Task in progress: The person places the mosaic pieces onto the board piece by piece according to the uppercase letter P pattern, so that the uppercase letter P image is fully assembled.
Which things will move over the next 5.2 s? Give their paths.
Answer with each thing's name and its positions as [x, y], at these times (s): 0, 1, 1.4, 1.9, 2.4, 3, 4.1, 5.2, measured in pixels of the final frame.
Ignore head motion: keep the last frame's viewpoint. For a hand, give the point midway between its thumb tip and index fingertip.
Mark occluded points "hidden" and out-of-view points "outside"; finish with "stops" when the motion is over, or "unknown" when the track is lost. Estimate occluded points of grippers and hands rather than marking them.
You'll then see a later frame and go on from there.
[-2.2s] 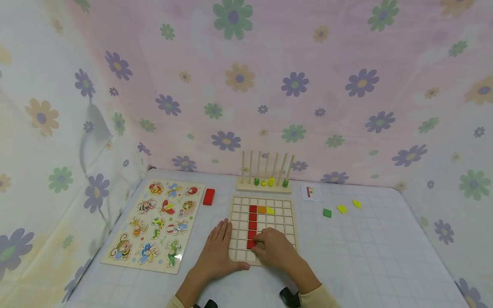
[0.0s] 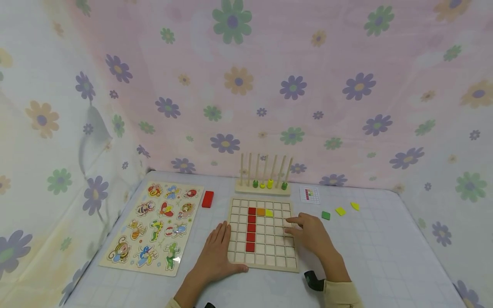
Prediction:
green square mosaic tile: [326, 216] [326, 216] [326, 216] [326, 215] [326, 216] [318, 215] [287, 220] [263, 225]
right hand: [290, 227] [328, 219] [332, 219] [333, 218] [334, 220] [327, 219] [292, 223] [269, 229]

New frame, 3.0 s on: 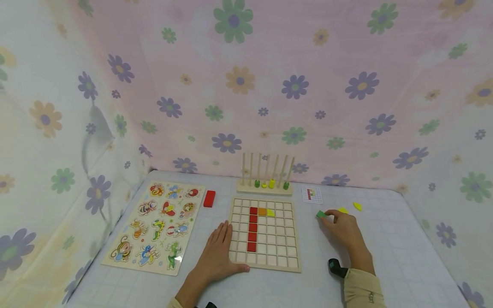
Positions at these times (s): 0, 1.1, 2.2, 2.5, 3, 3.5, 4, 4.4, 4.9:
green square mosaic tile: [320, 216] [289, 220] [265, 225] [263, 226] stops
right hand: [329, 219] [294, 223] [270, 229] [268, 230] [268, 231] [267, 231] [266, 230] [267, 227] [277, 223]

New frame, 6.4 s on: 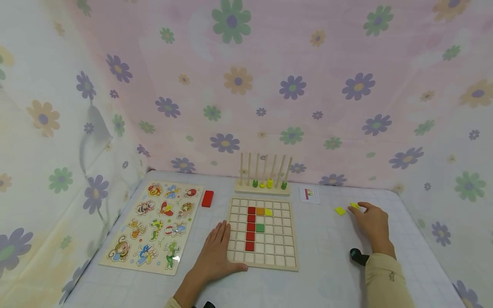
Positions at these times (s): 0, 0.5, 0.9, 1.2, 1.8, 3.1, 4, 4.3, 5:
yellow mosaic piece: [354, 205] [355, 205] [355, 205] [356, 204] [356, 206] [337, 206] [319, 211] [310, 211] [286, 212]
right hand: [361, 207] [362, 206] [364, 205] [360, 205] [361, 206] [337, 206] [320, 212] [310, 213] [286, 215]

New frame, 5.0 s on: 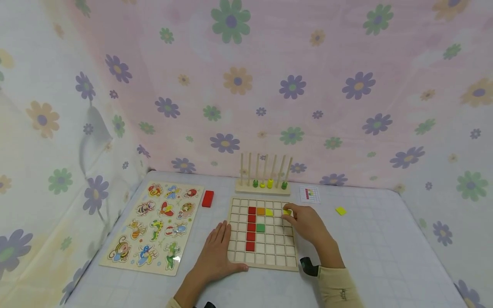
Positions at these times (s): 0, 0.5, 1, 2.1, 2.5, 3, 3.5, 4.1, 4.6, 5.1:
yellow mosaic piece: [287, 212] [273, 221] [270, 226] stops
right hand: [286, 215] [273, 225] [269, 230] [268, 231] [271, 231] [270, 231] [279, 224] [311, 213] [333, 212] [344, 212]

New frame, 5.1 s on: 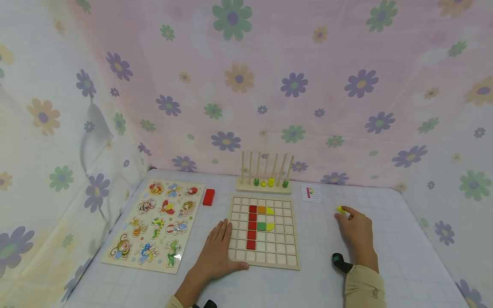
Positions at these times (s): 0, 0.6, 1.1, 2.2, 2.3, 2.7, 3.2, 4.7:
yellow mosaic piece: [340, 210] [342, 209] [341, 210] [313, 208] [311, 209] [298, 211] [278, 216] [270, 218]
right hand: [345, 211] [351, 212] [350, 214] [320, 211] [317, 211] [303, 213] [283, 218] [276, 219]

